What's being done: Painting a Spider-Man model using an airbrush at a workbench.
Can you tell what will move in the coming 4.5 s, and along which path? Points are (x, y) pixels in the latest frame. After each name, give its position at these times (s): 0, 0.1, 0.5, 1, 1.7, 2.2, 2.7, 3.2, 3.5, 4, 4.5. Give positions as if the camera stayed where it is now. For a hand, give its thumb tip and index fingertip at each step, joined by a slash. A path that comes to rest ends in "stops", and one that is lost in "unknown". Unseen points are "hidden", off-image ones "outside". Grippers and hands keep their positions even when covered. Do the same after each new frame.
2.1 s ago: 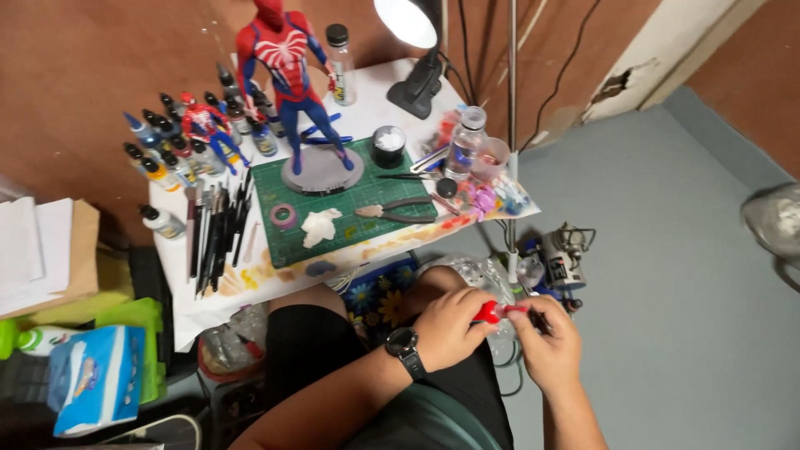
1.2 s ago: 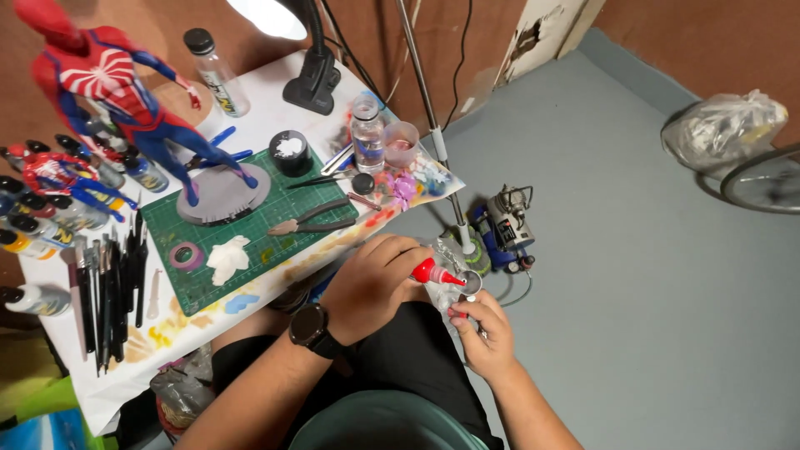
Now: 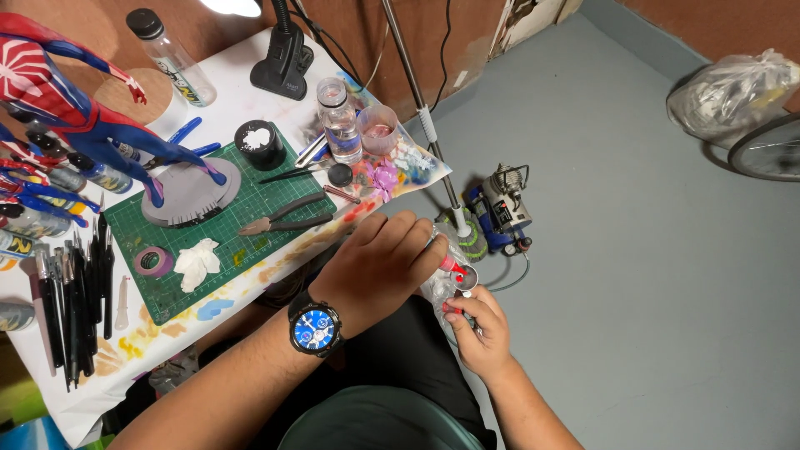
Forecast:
red paint dropper bottle: (445, 261) (445, 261) (447, 263) (446, 264) (426, 260) (427, 277) (410, 304) (378, 312) (363, 321) (379, 332) (370, 327)
small red bottle cap: (454, 310) (454, 310) (454, 312) (454, 312) (455, 313) (473, 290) (437, 292) (406, 294) (402, 292) (411, 311) (406, 308)
silver airbrush with paint cup: (470, 310) (470, 310) (471, 311) (471, 313) (473, 310) (494, 288) (458, 274) (431, 277) (421, 268) (427, 285) (427, 285)
left hand: (420, 252)/(437, 238) (423, 250)/(439, 239) (428, 251)/(443, 239) (428, 250)/(442, 239) (408, 266)/(429, 243) (432, 292)/(440, 261) (423, 313)/(430, 284) (394, 320)/(393, 289) (382, 328)/(383, 293) (390, 337)/(397, 323) (387, 332)/(382, 295)
right hand: (451, 310)/(448, 303) (452, 311)/(448, 303) (451, 312)/(449, 304) (452, 313)/(449, 305) (454, 314)/(451, 306) (473, 290)/(471, 282) (449, 288)/(442, 279) (421, 284)/(419, 280) (417, 284)/(415, 278) (426, 302)/(419, 300) (420, 299)/(413, 292)

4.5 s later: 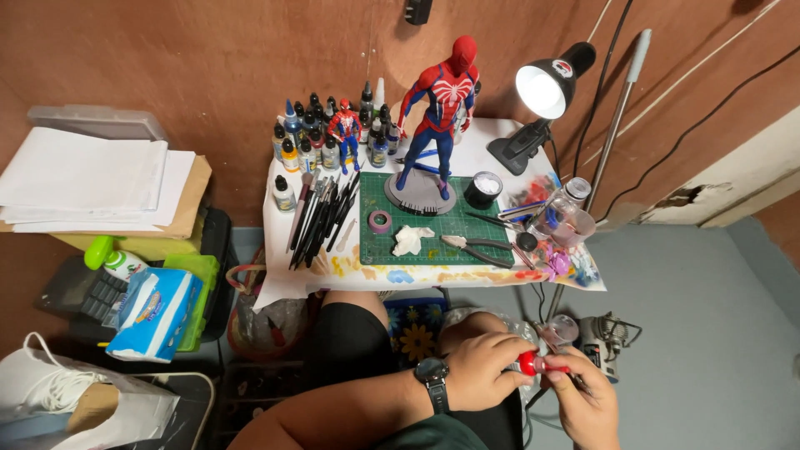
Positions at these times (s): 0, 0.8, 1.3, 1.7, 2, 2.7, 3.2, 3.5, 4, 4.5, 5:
red paint dropper bottle: (526, 363) (264, 145) (281, 165) stops
small red bottle cap: (556, 368) (257, 124) (281, 145) stops
silver airbrush with paint cup: (565, 363) (587, 368) (592, 377) (589, 375) (593, 374) (597, 383) (599, 388) (600, 388) (601, 382) (611, 382) (620, 390)
large Spider-Man figure: (441, 120) (441, 120) (441, 120) (441, 120) (441, 120) (438, 120) (432, 116) (430, 99) (498, 184) (557, 293) (546, 304)
left hand: (530, 376)/(533, 346) (271, 155)/(270, 137) (284, 174)/(287, 156) (275, 174)/(283, 156) (258, 147)/(254, 160) (425, 157)/(425, 136) (418, 152)/(422, 134) (417, 134)/(418, 114) (487, 223)/(506, 217) (535, 313)/(552, 306) (521, 334)/(540, 320)
right hand: (553, 370)/(548, 362) (578, 376)/(578, 369) (584, 381)/(581, 374) (581, 379)/(578, 374) (585, 383)/(583, 376) (591, 390)/(589, 386) (592, 393)/(588, 387) (592, 394)/(590, 387) (594, 387)/(591, 382) (602, 388)/(599, 381) (605, 391)/(602, 382)

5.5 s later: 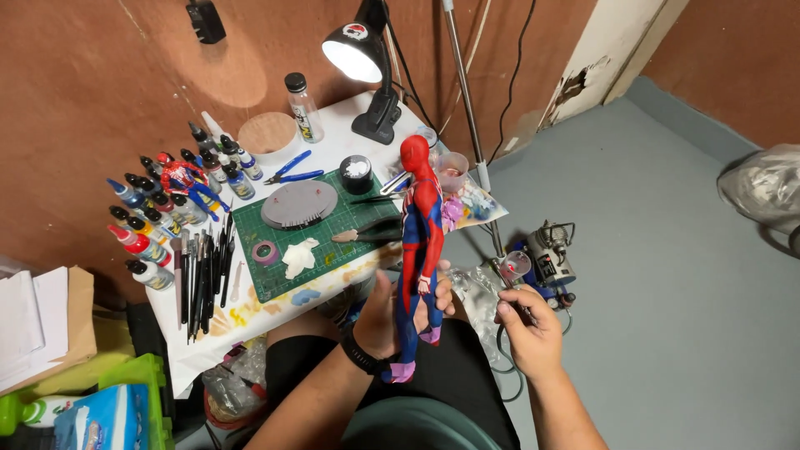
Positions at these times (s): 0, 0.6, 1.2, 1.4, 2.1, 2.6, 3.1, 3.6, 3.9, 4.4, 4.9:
silver airbrush with paint cup: (515, 297) (535, 295) (602, 301) (640, 315) (602, 283) (604, 294) (587, 285) (585, 286) (584, 287) (548, 277) (502, 211)
large Spider-Man figure: (422, 238) (404, 215) (444, 190) (494, 192) (430, 165) (459, 197) (459, 203) (460, 203) (457, 203) (384, 188) (333, 196)
left hand: (383, 274)/(448, 266) (427, 285)/(441, 249) (462, 237)/(464, 225) (501, 237)/(506, 230) (479, 198)/(496, 195) (495, 234)/(485, 215) (492, 239)/(487, 223) (494, 239)/(487, 219) (488, 240)/(483, 224) (446, 220)/(454, 210) (383, 226)/(385, 214)
right hand: (503, 305)/(501, 297) (525, 303)/(524, 297) (595, 308)/(593, 296) (638, 322)/(653, 305) (602, 292)/(612, 276) (608, 300)/(614, 286) (588, 287)/(591, 273) (585, 290)/(589, 276) (584, 289)/(588, 276) (546, 279)/(550, 269) (504, 215)/(507, 205)

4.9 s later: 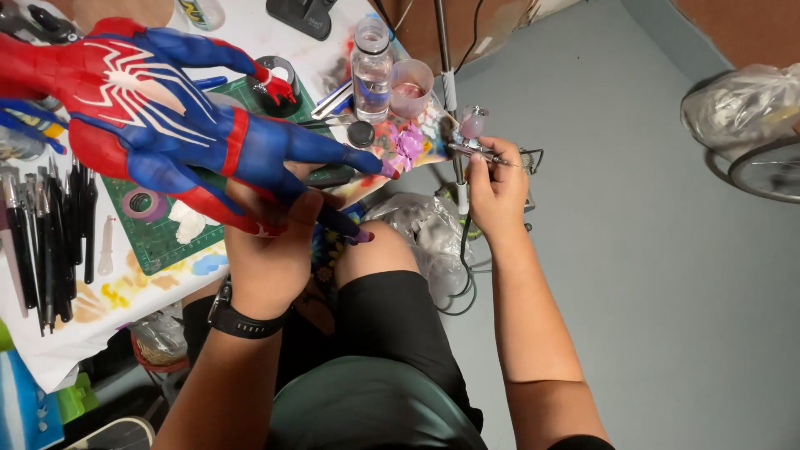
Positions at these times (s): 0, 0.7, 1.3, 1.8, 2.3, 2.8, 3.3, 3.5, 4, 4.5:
silver airbrush with paint cup: (476, 151) (476, 150) (477, 150) (476, 152) (489, 152) (489, 153) (533, 198) (551, 241) (555, 257) (548, 253)
large Spider-Man figure: (228, 140) (255, 137) (268, 141) (278, 143) (303, 140) (304, 139) (333, 136) (385, 135) (427, 143) (424, 143)
left hand: (312, 190)/(316, 169) (336, 179)/(349, 196) (350, 188)/(348, 190) (353, 188)/(353, 189) (369, 188)/(373, 191) (365, 195)/(363, 191) (398, 193)/(410, 173) (430, 192)/(449, 179) (466, 194)/(482, 203) (462, 198)/(474, 200)
right hand: (479, 158)/(482, 144) (481, 154)/(483, 141) (481, 154)/(485, 144) (482, 157)/(486, 143) (488, 158)/(496, 143) (495, 159)/(499, 150) (534, 206)/(540, 187) (553, 248)/(559, 233) (554, 264)/(563, 250) (546, 258)/(555, 244)

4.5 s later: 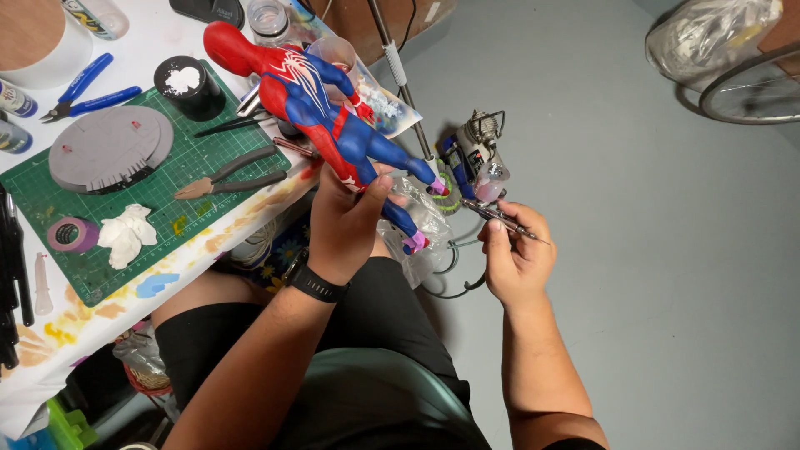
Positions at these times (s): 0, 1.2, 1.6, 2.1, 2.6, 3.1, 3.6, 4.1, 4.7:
left hand: (387, 175)/(401, 175) (379, 174)/(380, 160) (378, 172)/(375, 156) (378, 174)/(375, 157) (382, 167)/(389, 156) (378, 170)/(385, 159) (377, 175)/(382, 164) (380, 174)/(369, 155) (384, 180)/(366, 160)

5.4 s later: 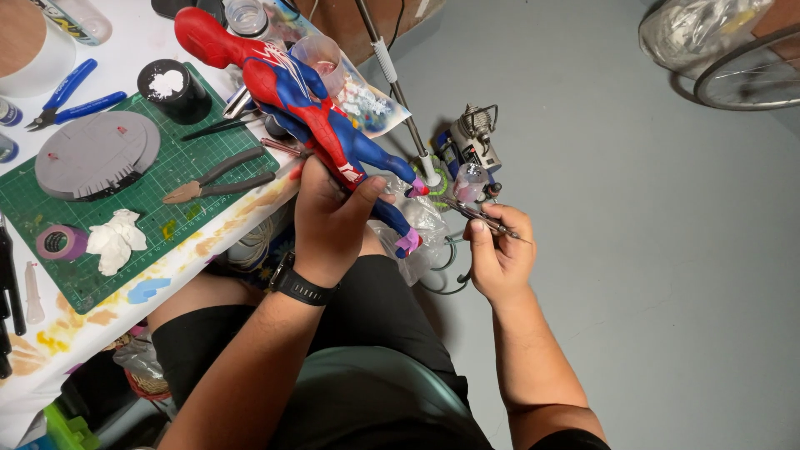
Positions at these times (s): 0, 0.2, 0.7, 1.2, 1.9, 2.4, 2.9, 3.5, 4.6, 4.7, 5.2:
silver airbrush with paint cup: (480, 216) (478, 218) (480, 217) (477, 219) (480, 218) (477, 219) (476, 219) (483, 219) (491, 227) stops
large Spider-Man figure: (319, 120) (320, 121) (320, 121) (321, 122) (323, 120) (324, 119) (323, 119) (322, 122) (299, 156) stops
left hand: (373, 176)/(352, 157) (372, 176)/(355, 158) (374, 177)/(356, 157) (377, 178)/(360, 158) (376, 180)/(360, 159) (373, 175)/(357, 158) (376, 178)/(360, 160) (373, 182)/(358, 161) (372, 186)/(376, 188) (372, 184)/(377, 187) (370, 191)/(376, 189)
right hand: (479, 220)/(486, 208) (478, 221)/(485, 209) (478, 221)/(486, 209) (475, 224)/(482, 212) (479, 223)/(487, 211) (477, 223)/(485, 212) (476, 223)/(483, 211) (480, 223)/(488, 208) (491, 232)/(498, 219) stops

